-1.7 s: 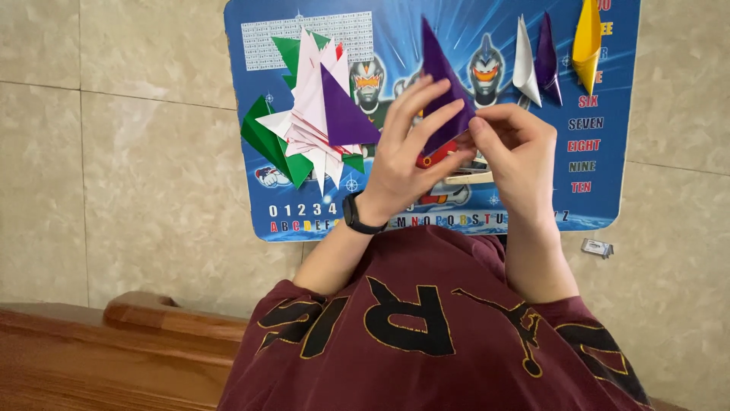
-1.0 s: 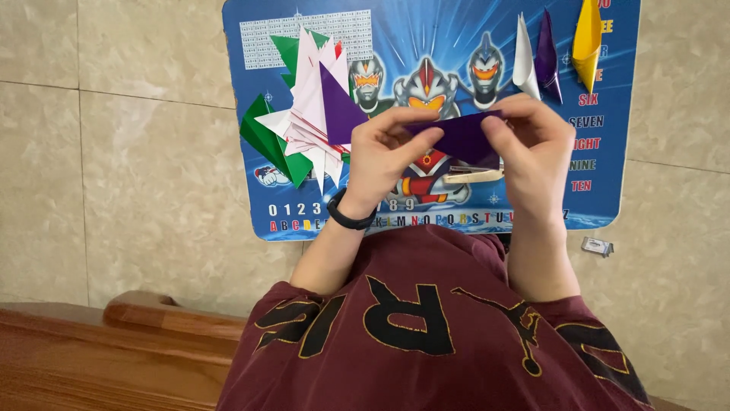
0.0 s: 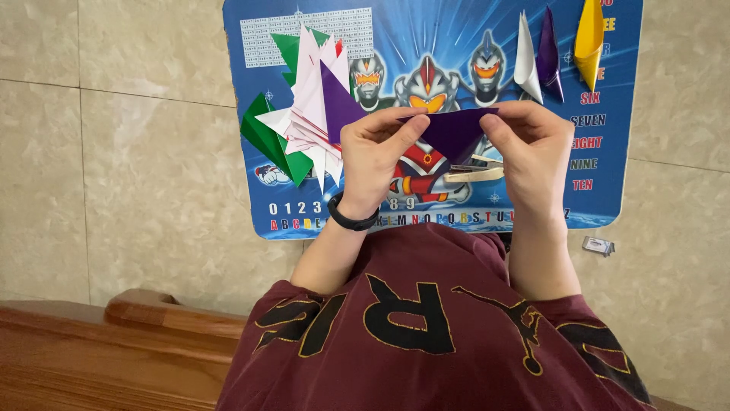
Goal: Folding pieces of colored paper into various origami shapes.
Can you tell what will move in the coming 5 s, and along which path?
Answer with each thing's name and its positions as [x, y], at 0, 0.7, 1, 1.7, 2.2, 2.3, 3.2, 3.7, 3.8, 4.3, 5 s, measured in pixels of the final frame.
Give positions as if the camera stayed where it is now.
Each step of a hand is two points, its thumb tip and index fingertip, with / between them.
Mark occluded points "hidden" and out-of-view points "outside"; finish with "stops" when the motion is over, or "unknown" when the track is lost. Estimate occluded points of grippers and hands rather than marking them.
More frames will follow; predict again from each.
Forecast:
purple folded paper: [455, 131] [456, 136] [459, 136] [445, 144] [438, 152] [438, 156] [377, 107] [456, 115] [457, 115] [463, 118] [451, 163]
cream stapler: [473, 170] [473, 170] [473, 170] [473, 170] [473, 170] [473, 170] [462, 181] [466, 187] stops
left hand: [421, 124]/[422, 110] [418, 126]/[421, 116] [419, 125]/[421, 114] [438, 132]/[432, 114] [442, 140]/[438, 129] [444, 144]/[441, 135] [343, 82]/[347, 77] [420, 122]/[412, 103] [453, 147]/[448, 127] [452, 144]/[458, 127] [452, 168]/[461, 149]
right hand: [486, 120]/[490, 110] [486, 123]/[482, 118] [494, 116]/[481, 109] [459, 133]/[460, 127] [452, 146]/[456, 136] [449, 150]/[452, 141] [432, 174]/[434, 153] [473, 112]/[470, 111] [473, 114]/[470, 111] [486, 112]/[481, 101] [469, 153]/[466, 137]

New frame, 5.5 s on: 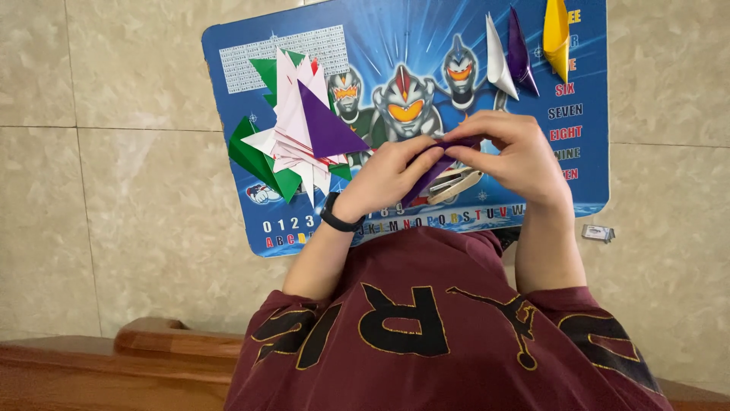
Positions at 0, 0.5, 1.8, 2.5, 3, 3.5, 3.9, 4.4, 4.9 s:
purple folded paper: [436, 169] [441, 172] [442, 179] [437, 153] [449, 145] [448, 142] stops
left hand: [438, 156]/[444, 149] [445, 163]/[450, 151] [448, 196]/[460, 191] [449, 167]/[460, 149] [443, 156]/[446, 137] [445, 158]/[451, 133] [443, 151]/[446, 129] stops
right hand: [454, 152]/[450, 135] [453, 154]/[449, 141] [467, 175]/[450, 158] [458, 148]/[458, 135] [469, 137]/[473, 120] [471, 141]/[474, 124] [464, 137]/[468, 122] [476, 123]/[469, 117] [480, 123]/[475, 115]

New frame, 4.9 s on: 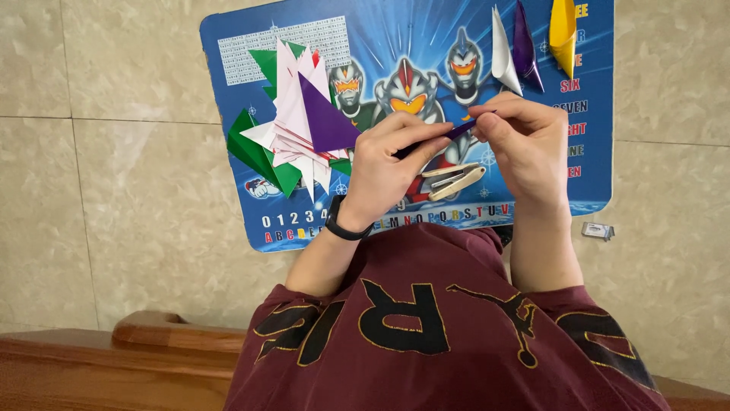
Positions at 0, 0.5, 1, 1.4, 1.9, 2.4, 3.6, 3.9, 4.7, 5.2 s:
purple folded paper: [451, 134] [452, 131] [455, 135] [458, 138] [450, 132] [457, 137] [455, 148] [451, 135] [459, 126] [461, 122]
left hand: [443, 146]/[447, 124] [440, 145]/[444, 123] [444, 145]/[448, 125] [449, 146]/[453, 126] [444, 139]/[445, 119] [436, 148]/[440, 131] [433, 154]/[441, 138] [428, 147]/[433, 130] [432, 143]/[435, 121] [431, 137]/[438, 115]
right hand: [483, 118]/[478, 110] [467, 128]/[462, 111] [478, 115]/[479, 118] [488, 109]/[487, 112] [463, 120]/[464, 122] [503, 105]/[496, 100] [506, 131]/[504, 125] [539, 108]/[536, 119] [483, 115]/[478, 108] [488, 109]/[483, 104]

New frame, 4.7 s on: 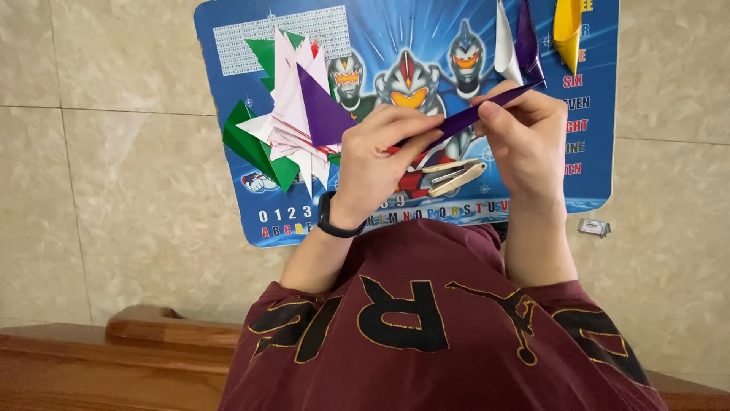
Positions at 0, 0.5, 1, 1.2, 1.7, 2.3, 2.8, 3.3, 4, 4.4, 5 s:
purple folded paper: [462, 120] [464, 116] [443, 120] [418, 135] [417, 110] [422, 136] [406, 111] [436, 103] [401, 33] outside [400, 27]
left hand: [434, 138]/[438, 115] [433, 131]/[441, 108] [463, 126]/[463, 108] [439, 89]/[439, 82] [426, 53]/[429, 53] [427, 86]/[432, 97] [392, 55]/[402, 49] [422, 103]/[436, 54] [413, 102]/[418, 88] [395, 0]/outside [397, 51]/[394, 23]
right hand: [486, 109]/[481, 102] [491, 103]/[486, 98] [449, 134]/[449, 125] [433, 139]/[435, 133] [434, 124]/[433, 98] [428, 132]/[436, 136] [439, 117]/[435, 100] [459, 102]/[439, 107] [463, 88]/[452, 64] [439, 98]/[448, 67] [431, 97]/[435, 73]

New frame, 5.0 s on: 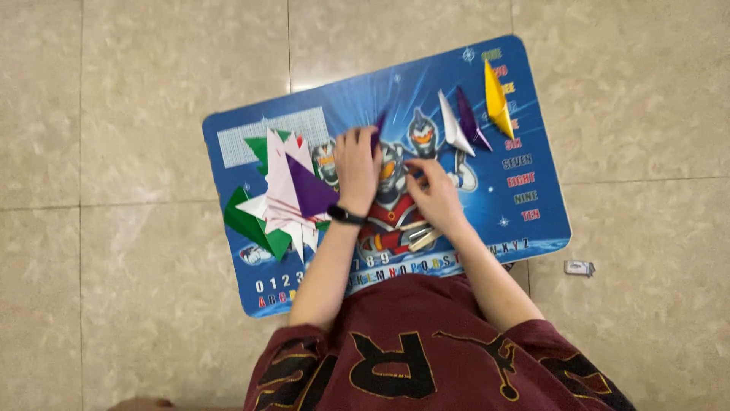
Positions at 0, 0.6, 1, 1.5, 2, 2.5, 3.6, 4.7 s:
purple folded paper: [378, 131] [413, 172] [400, 190] [401, 181] [394, 169] [410, 188] [400, 205] [418, 202]
left hand: [377, 147]/[373, 129] [410, 193]/[406, 181] [383, 198]/[380, 186] [382, 205]/[382, 189] [384, 203]/[387, 184] [401, 211]/[400, 188] [400, 246]/[410, 237] [391, 223]/[393, 215]
right hand: [407, 178]/[409, 161] [414, 168]/[405, 160] [426, 167]/[411, 157] [392, 200]/[397, 192] [402, 195]/[395, 190] [411, 190]/[408, 192] [405, 214]/[405, 214] [411, 225]/[416, 225]

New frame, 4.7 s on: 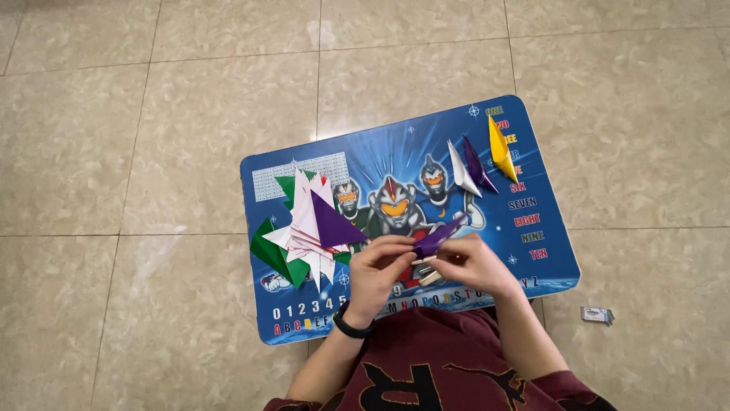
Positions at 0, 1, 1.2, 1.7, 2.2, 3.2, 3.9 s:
left hand: [411, 257]/[412, 249] [415, 256]/[416, 249] [416, 260]/[417, 255] [416, 269]/[417, 260] [414, 252]/[420, 243] [408, 242]/[411, 235] [405, 242]/[407, 235]
right hand: [428, 263]/[433, 264] [432, 254]/[431, 249] [431, 260]/[433, 256] [428, 273]/[428, 265] [422, 265]/[422, 254] [423, 248]/[420, 242] [426, 249]/[424, 237]

